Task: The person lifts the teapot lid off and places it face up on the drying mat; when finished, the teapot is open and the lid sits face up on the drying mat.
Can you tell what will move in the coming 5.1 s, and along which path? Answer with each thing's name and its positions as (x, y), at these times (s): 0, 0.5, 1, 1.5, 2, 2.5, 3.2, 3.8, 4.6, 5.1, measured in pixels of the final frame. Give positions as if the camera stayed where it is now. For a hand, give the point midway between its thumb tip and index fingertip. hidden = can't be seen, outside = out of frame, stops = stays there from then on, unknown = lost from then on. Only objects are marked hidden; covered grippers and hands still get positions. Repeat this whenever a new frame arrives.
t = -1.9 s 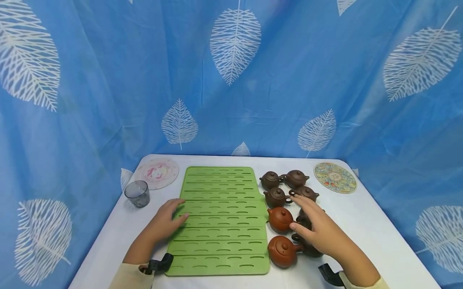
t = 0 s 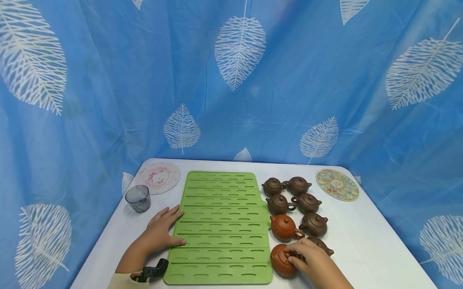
reddish-brown teapot lid: (287, 256) (283, 242) (272, 237) (255, 242) (243, 246) (239, 248) (241, 252) stops
right hand: (288, 260) (288, 243) (273, 238) (255, 244) (246, 247) (243, 251) (247, 251) (275, 242) (321, 244) (319, 246)

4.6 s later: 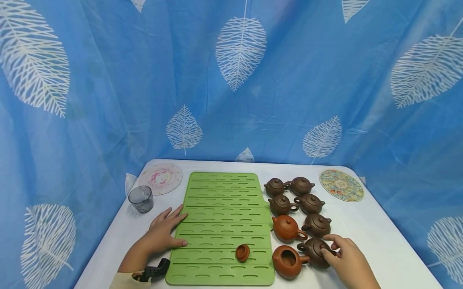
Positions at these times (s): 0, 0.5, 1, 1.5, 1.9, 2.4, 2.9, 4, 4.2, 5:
dark brown teapot lid: (322, 249) (323, 249) (324, 247) (327, 237) (323, 234) (271, 227) (235, 233) (206, 253) stops
right hand: (324, 245) (322, 248) (325, 246) (330, 238) (323, 232) (271, 227) (234, 232) (210, 255) (216, 246) (274, 213)

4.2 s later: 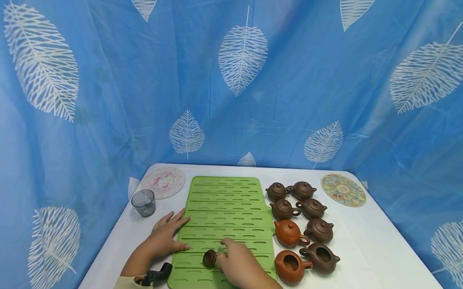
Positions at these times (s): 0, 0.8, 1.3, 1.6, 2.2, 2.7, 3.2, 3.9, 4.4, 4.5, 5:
orange-red teapot lid: (289, 228) (289, 228) (289, 228) (289, 227) (284, 220) (283, 219) (270, 217) (235, 226) (240, 231) (244, 231) (249, 232)
right hand: (218, 250) (276, 216) (290, 222) (290, 228) (291, 220) (287, 224) (274, 220) (240, 228) (245, 232) (248, 232) (255, 233)

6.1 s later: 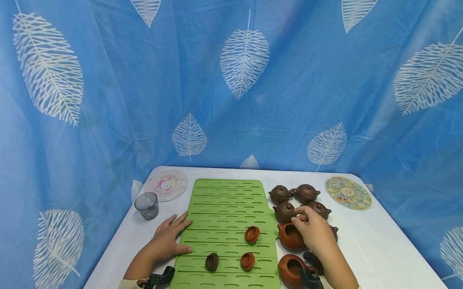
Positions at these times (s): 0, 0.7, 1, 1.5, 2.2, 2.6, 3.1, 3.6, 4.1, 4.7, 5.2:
dark brown teapot lid: (326, 230) (326, 230) (325, 230) (326, 229) (327, 219) (306, 215) (269, 215) (233, 218) (212, 229) (213, 239) (220, 237)
right hand: (295, 216) (328, 220) (329, 226) (329, 225) (329, 220) (308, 217) (271, 216) (234, 219) (213, 231) (217, 242) (226, 229)

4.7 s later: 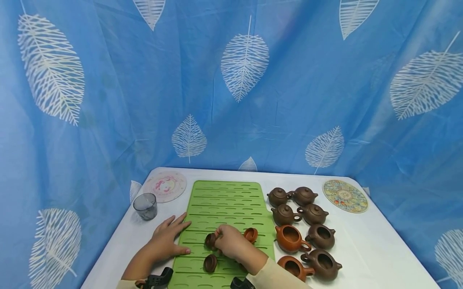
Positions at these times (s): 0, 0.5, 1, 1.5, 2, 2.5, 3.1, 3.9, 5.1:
dark brown teapot lid: (285, 210) (285, 210) (286, 210) (286, 209) (287, 209) (288, 199) (286, 202) (251, 200) (247, 215)
right hand: (215, 243) (225, 230) (257, 208) (283, 201) (287, 210) (292, 204) (288, 204) (254, 202) (254, 215)

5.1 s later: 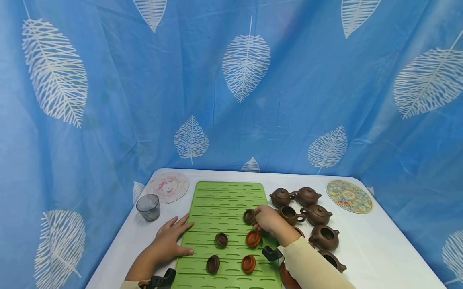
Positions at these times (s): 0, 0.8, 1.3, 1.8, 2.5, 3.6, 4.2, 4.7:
dark brown teapot lid: (319, 211) (319, 211) (319, 210) (319, 211) (318, 207) (296, 199) (258, 198) (230, 205)
right hand: (257, 215) (300, 203) (321, 210) (323, 211) (324, 207) (297, 201) (260, 201) (232, 206)

